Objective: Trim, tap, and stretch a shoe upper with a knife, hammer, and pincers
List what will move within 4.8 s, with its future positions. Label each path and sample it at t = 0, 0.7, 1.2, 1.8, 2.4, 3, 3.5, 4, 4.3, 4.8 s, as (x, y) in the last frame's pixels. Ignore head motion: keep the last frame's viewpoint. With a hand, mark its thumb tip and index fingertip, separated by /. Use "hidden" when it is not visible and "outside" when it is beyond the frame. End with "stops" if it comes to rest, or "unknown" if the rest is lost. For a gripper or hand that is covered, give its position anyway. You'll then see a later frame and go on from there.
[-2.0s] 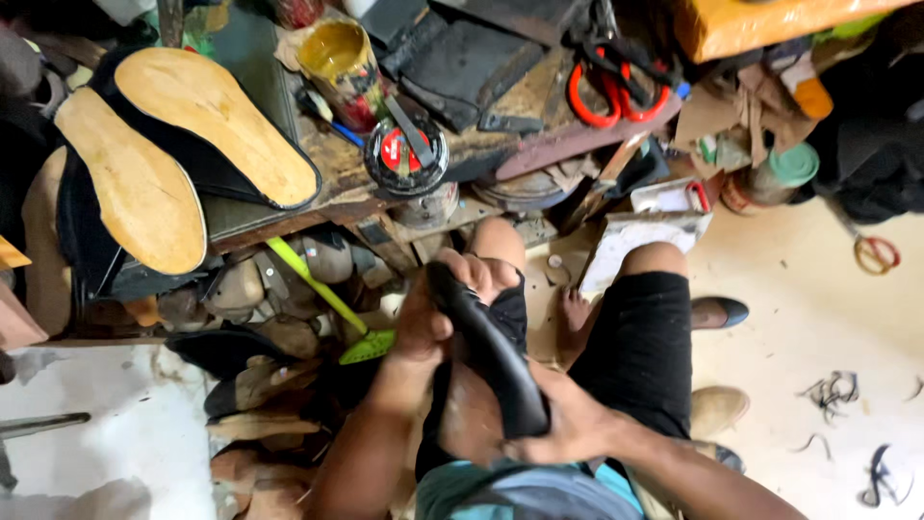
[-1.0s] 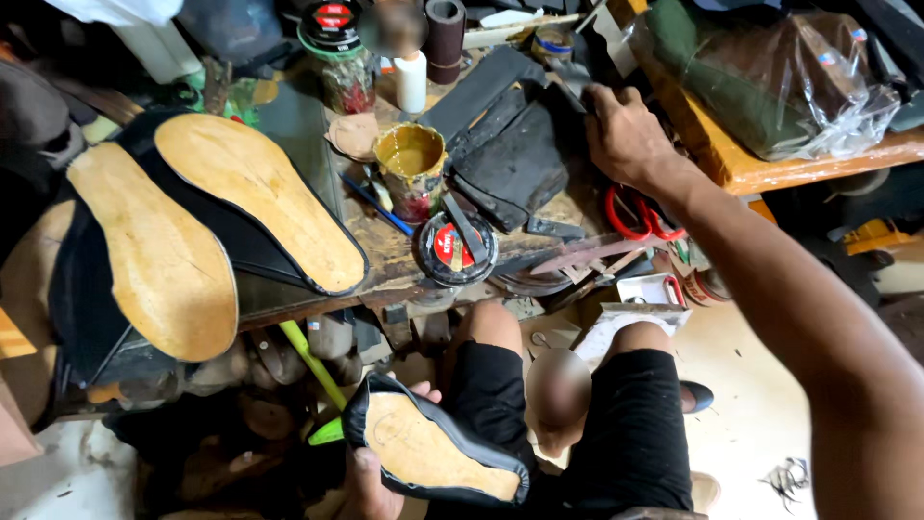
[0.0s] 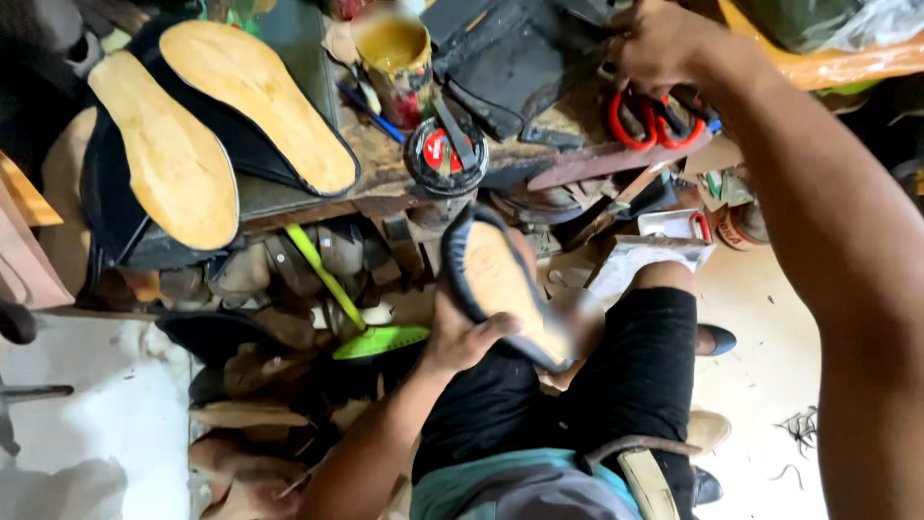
black leather shoe on a last: (502, 289) (600, 259) (602, 265) (613, 276) (612, 297) (623, 313) (628, 319) (639, 326) stops
flat steel knife: (614, 51) (627, 303) (599, 309) (611, 316) (617, 342) (615, 371) (622, 380) (633, 400) stops
left hand: (517, 312)/(494, 251) (628, 337)/(581, 237) (629, 315)/(574, 226) (633, 330)/(612, 267) (637, 358)/(593, 268) (657, 392)/(606, 271) (657, 410)/(607, 286) (660, 429)/(618, 316) (661, 430)/(617, 328) (659, 423)/(618, 312)
right hand: (607, 73)/(598, 93) (643, 344)/(640, 301) (616, 357)/(615, 312) (624, 364)/(624, 318) (628, 396)/(635, 347) (629, 424)/(634, 373) (636, 444)/(640, 390) (647, 464)/(650, 404) (654, 469)/(656, 403) (654, 472)/(653, 409)

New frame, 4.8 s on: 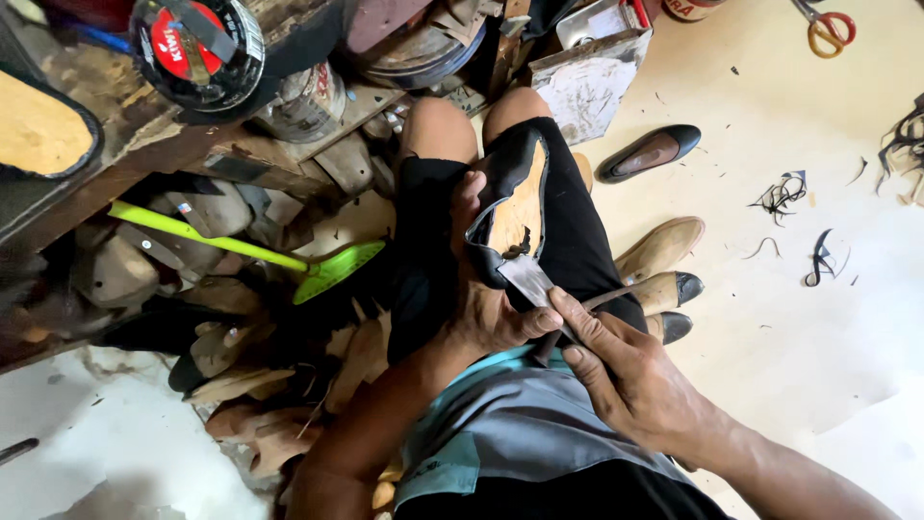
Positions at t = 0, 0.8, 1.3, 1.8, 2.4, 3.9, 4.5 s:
black leather shoe on a last: (510, 214) (461, 171) (435, 155) (389, 211) (389, 280) (424, 298) (440, 312)
flat steel knife: (534, 287) (557, 159) (528, 115) (575, 149) outside hidden hidden
wooden-handled cobbler's hammer: (592, 352) (592, 352) (592, 352) (592, 352) (592, 352) (657, 353) (553, 167)
left hand: (552, 317)/(474, 201) (425, 211)/(419, 157) (368, 133)/(357, 136) (311, 154)/(318, 129) (341, 280)/(364, 237) (428, 268)/(422, 199) (449, 283)/(442, 240)
right hand: (572, 355)/(559, 290) (525, 239)/(518, 215) (498, 178)/(506, 167) (573, 191)/(574, 170) outside (626, 362)/(631, 342) (543, 211)/(485, 101)

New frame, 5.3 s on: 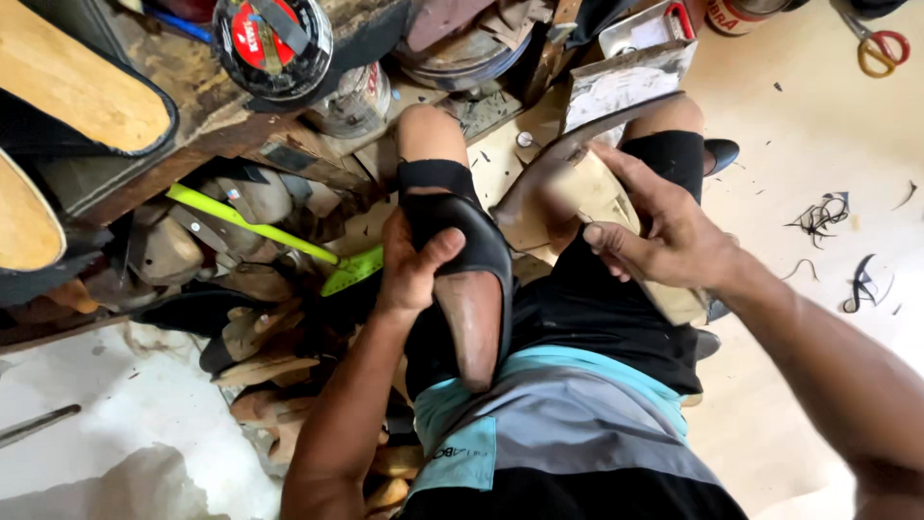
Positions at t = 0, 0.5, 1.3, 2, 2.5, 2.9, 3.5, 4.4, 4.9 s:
black leather shoe on a last: (465, 286) (449, 291) (474, 268) (496, 271) (492, 228) (532, 244) (486, 157) (509, 168) (496, 154)
wooden-handled cobbler's hammer: (618, 214) (564, 271) (600, 244) (650, 168) (649, 385) (658, 386) stops
left hand: (467, 238)/(460, 205) (427, 225)/(411, 210) (430, 181)/(440, 191) (495, 219)/(496, 206) (442, 179)/(542, 188) (411, 174)/(472, 136) (460, 148)/(432, 125) (419, 146)/(421, 141) (453, 135)/(442, 105)
right hand: (586, 244)/(580, 151) (548, 269)/(569, 192) (571, 245)/(587, 169) (627, 199)/(591, 100) (637, 368)/(647, 347) (616, 258)/(584, 255) (474, 155)/(485, 107) (477, 54)/(484, 43) outside

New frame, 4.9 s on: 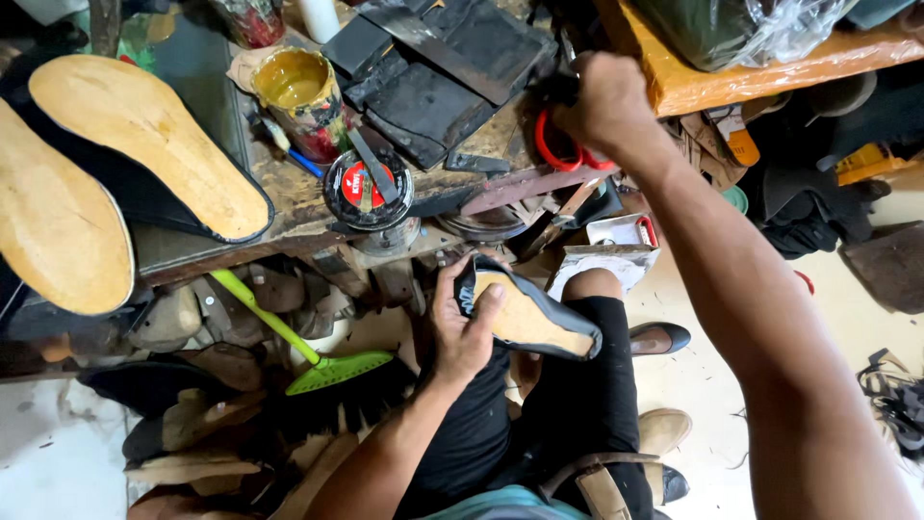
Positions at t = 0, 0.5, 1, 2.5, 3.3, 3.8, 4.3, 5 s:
black leather shoe on a last: (527, 311) (549, 304) (597, 333) (575, 343) (556, 318) (587, 323) (578, 320) (556, 333)
black metal pincers: (566, 90) (599, 316) (666, 334) (634, 350) (629, 342) (633, 321) (613, 324) (597, 329)
left hand: (498, 289)/(491, 265) (543, 300)/(517, 261) (608, 331)/(600, 292) (590, 348)/(588, 331) (542, 309)/(526, 271) (592, 332)/(579, 285) (581, 331)/(570, 285) (539, 327)/(552, 297)
right hand: (572, 111)/(575, 101) (592, 320)/(606, 347) (686, 362)/(673, 307) (616, 379)/(667, 426) (607, 366)/(635, 408) (651, 359)/(636, 303) (649, 343)/(612, 293) (638, 346)/(595, 301)

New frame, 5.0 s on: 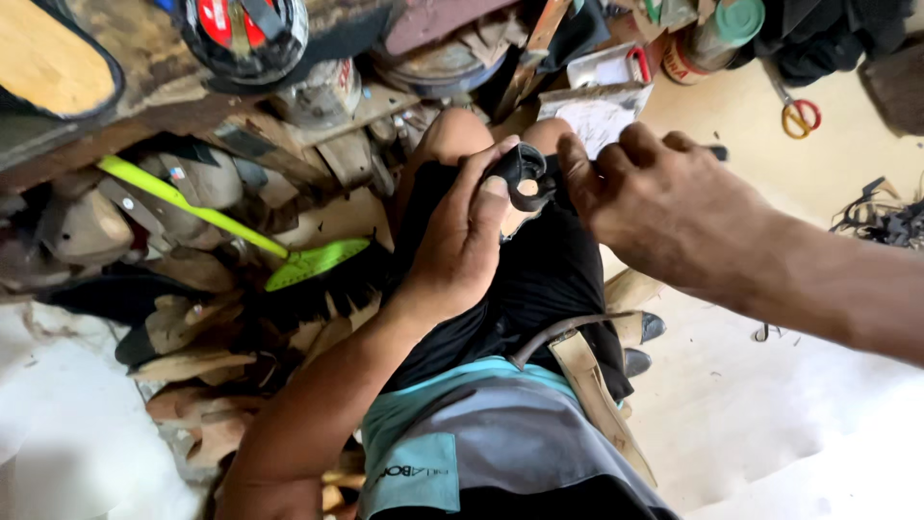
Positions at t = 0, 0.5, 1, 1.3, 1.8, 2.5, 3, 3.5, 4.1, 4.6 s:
black leather shoe on a last: (517, 188) (507, 189) (506, 188) (515, 185) (522, 189) (517, 191) (520, 196) (547, 197) (527, 200) (523, 205)
black metal pincers: (570, 179) (560, 182) (553, 198) (566, 201) (575, 205) (566, 222) (576, 234) (603, 230) (581, 224) (566, 233)
left hand: (493, 181)/(512, 144) (493, 181)/(513, 149) (485, 173)/(510, 144) (499, 187)/(527, 153) (506, 190)/(526, 152) (504, 201)/(524, 168) (507, 190)/(527, 151) (553, 219)/(563, 171) (523, 216)/(539, 185) (515, 206)/(533, 173)
right hand: (616, 193)/(565, 142) (593, 164)/(558, 129) (593, 198)/(571, 152) (615, 220)/(590, 165) (612, 213)/(579, 178) (588, 229)/(565, 203) (565, 270)/(575, 283) (607, 276)/(615, 280) (646, 237)/(576, 186) (591, 241)/(573, 193)

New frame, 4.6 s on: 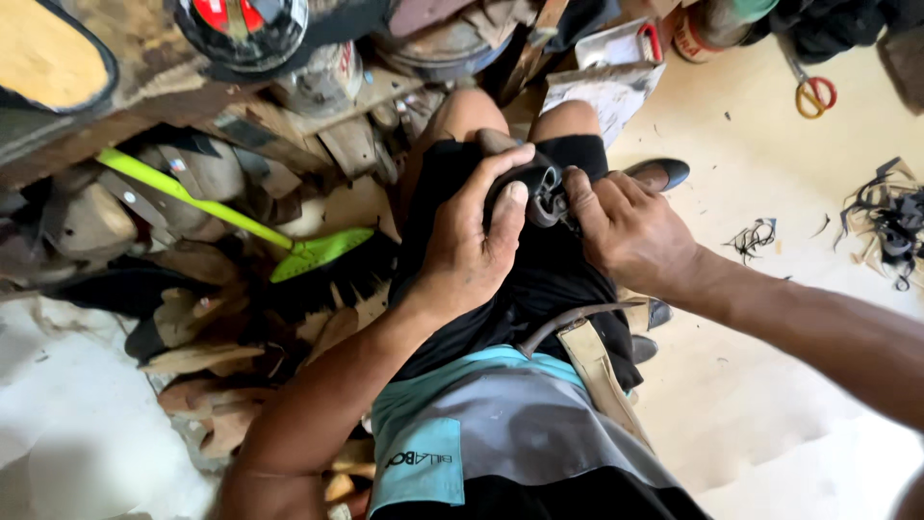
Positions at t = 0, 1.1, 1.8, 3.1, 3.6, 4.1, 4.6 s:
black leather shoe on a last: (521, 181) (532, 178) (534, 177) (540, 179) (547, 177) stops
black metal pincers: (566, 209) (581, 222) (571, 230) (563, 232) (592, 239) (583, 235) (592, 235)
left hand: (513, 181)/(532, 147) (527, 184)/(542, 146) (544, 209)/(553, 161) (531, 202)/(542, 160) (536, 196)/(553, 154) (550, 226)/(560, 167) (549, 213)/(551, 169)
right hand: (592, 217)/(573, 168) (569, 248)/(565, 287) (593, 241)/(581, 196) (586, 242)/(569, 192) (579, 261)/(569, 294) (617, 261)/(599, 232) (602, 253)/(578, 234)

